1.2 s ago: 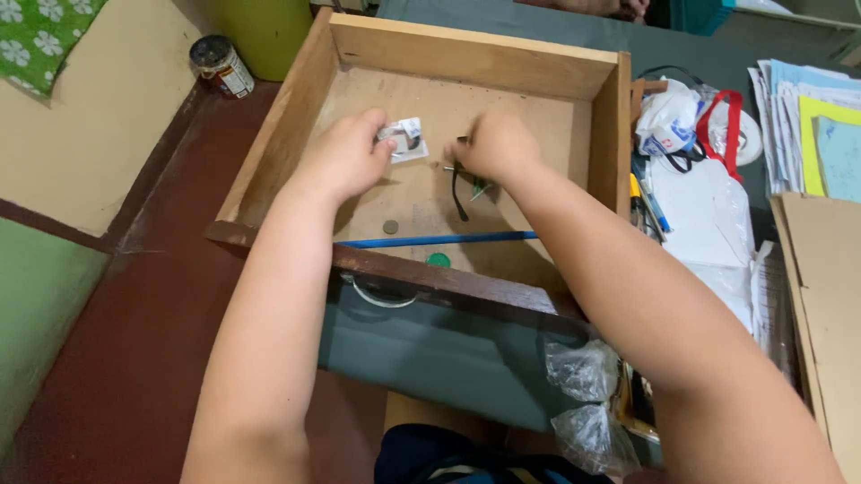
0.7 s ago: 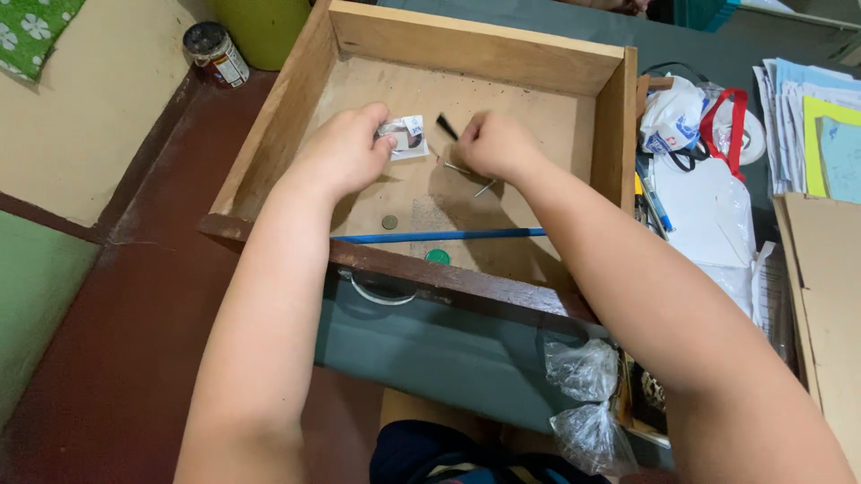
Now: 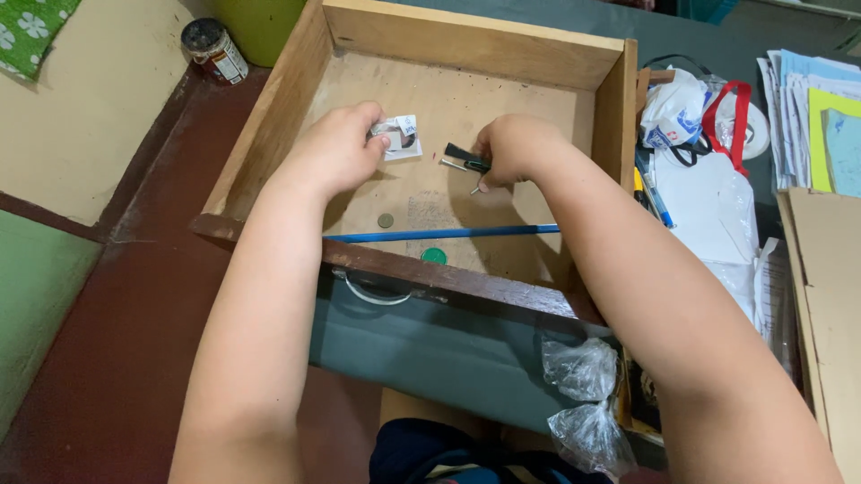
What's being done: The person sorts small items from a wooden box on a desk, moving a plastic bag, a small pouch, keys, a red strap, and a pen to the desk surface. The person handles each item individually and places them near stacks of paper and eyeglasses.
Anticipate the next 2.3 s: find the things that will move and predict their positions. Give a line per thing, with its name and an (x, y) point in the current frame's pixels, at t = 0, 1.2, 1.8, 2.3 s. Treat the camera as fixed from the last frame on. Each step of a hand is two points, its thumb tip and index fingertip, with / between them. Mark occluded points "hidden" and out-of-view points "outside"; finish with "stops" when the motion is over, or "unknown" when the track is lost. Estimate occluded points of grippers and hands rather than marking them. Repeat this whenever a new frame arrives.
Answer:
black eyeglass arm: (465, 156) (462, 181) (436, 176) (435, 174)
thin silver metal pin: (455, 164) (458, 184) (433, 176) hidden
right hand: (484, 194)/(482, 169) (485, 193)/(487, 184) (453, 176)/(457, 172) (457, 176)/(450, 169)

